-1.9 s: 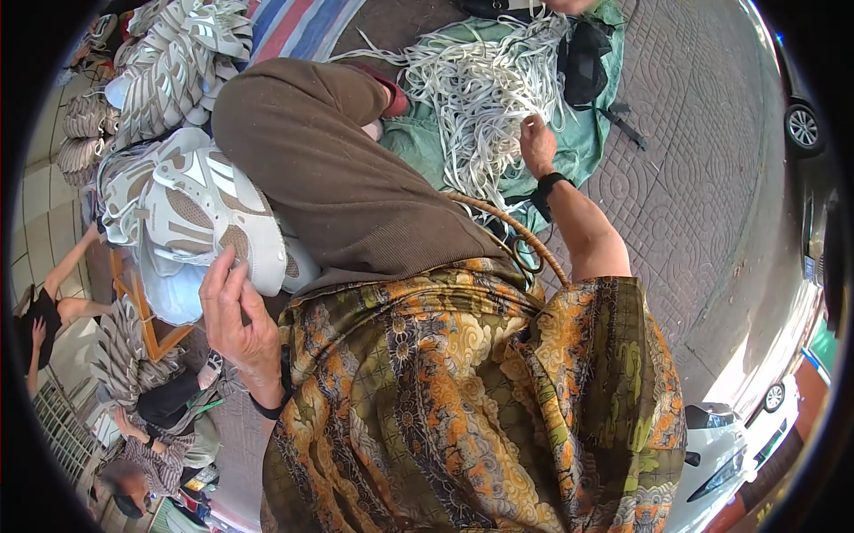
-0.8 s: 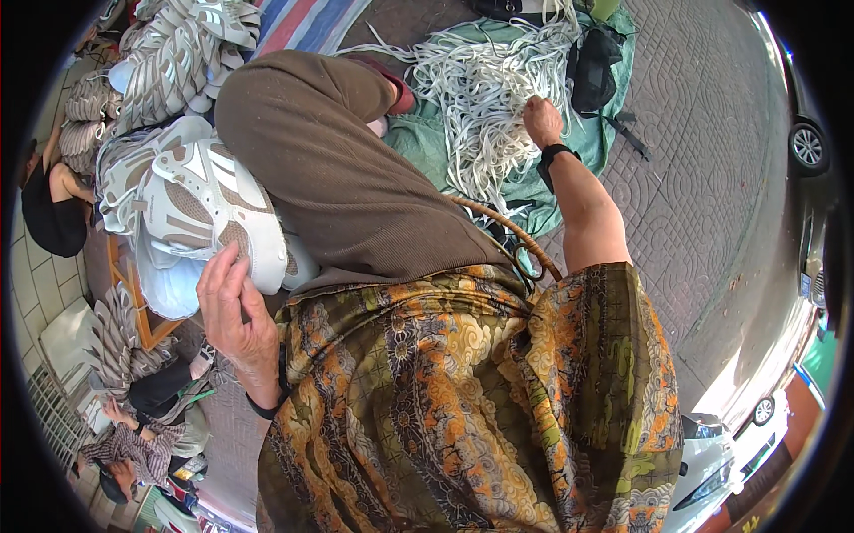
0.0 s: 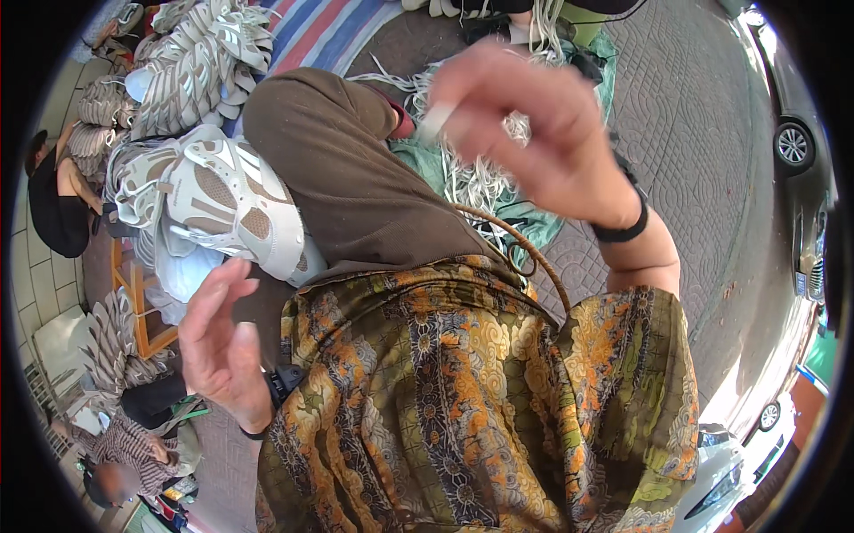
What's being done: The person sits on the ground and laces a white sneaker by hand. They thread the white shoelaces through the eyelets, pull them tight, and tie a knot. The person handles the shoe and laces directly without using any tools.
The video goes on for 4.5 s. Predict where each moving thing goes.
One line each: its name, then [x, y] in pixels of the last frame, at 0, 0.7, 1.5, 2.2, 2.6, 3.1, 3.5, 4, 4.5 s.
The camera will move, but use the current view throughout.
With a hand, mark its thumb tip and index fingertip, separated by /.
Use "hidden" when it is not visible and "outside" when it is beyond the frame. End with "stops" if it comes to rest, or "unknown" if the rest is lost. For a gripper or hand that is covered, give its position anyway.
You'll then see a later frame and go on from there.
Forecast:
white flat shoelace: [435, 123] [241, 346] [238, 342] [245, 363] [294, 304] [322, 264] [326, 263] stops
left hand: [245, 328]/[215, 279] [174, 436]/[164, 418] [175, 480]/[167, 470] [252, 494]/[247, 476] [251, 254]/[238, 223] [296, 251]/[276, 220] [298, 249]/[272, 216] [304, 247]/[279, 212] [307, 247]/[291, 213]
right hand: [440, 127]/[431, 114] [410, 167]/[377, 169] [571, 10]/[562, 7] [347, 54]/[313, 61] [252, 173]/[252, 173] [266, 174]/[253, 182] [269, 176]/[254, 181] [264, 170]/[257, 177] [261, 180]/[240, 196]

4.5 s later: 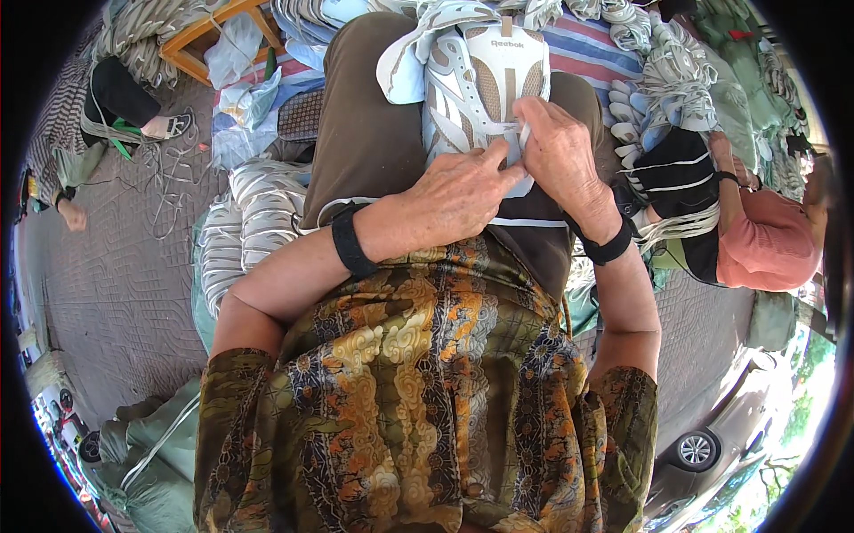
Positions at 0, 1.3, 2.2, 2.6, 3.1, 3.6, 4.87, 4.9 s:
white flat shoelace: [496, 223] [418, 199] [506, 120] [504, 120] [502, 117] [503, 116] [515, 121] [514, 120]
left hand: [496, 195]/[524, 168] [386, 135]/[380, 129] [213, 153]/[210, 137] [395, 134]/[413, 101] [391, 133]/[401, 119] [246, 162]/[259, 146] [93, 261]/[94, 259] [92, 264]/[93, 262]
right hand: [538, 128]/[519, 110] [564, 168]/[549, 178] [598, 160]/[595, 145] [533, 149]/[542, 134] [555, 136]/[557, 127] [629, 168]/[632, 168] [729, 344]/[734, 337] [728, 345]/[734, 338]

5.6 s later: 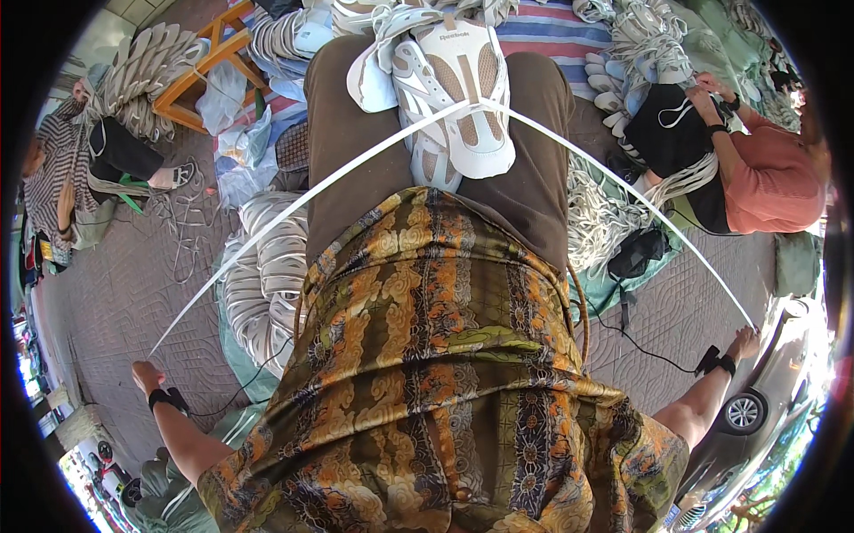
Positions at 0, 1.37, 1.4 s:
left hand: [144, 362]/[153, 368] [432, 111]/[440, 104] [434, 113]/[443, 106]
right hand: [749, 326]/[752, 322] [504, 104]/[509, 105] [504, 103]/[509, 105]

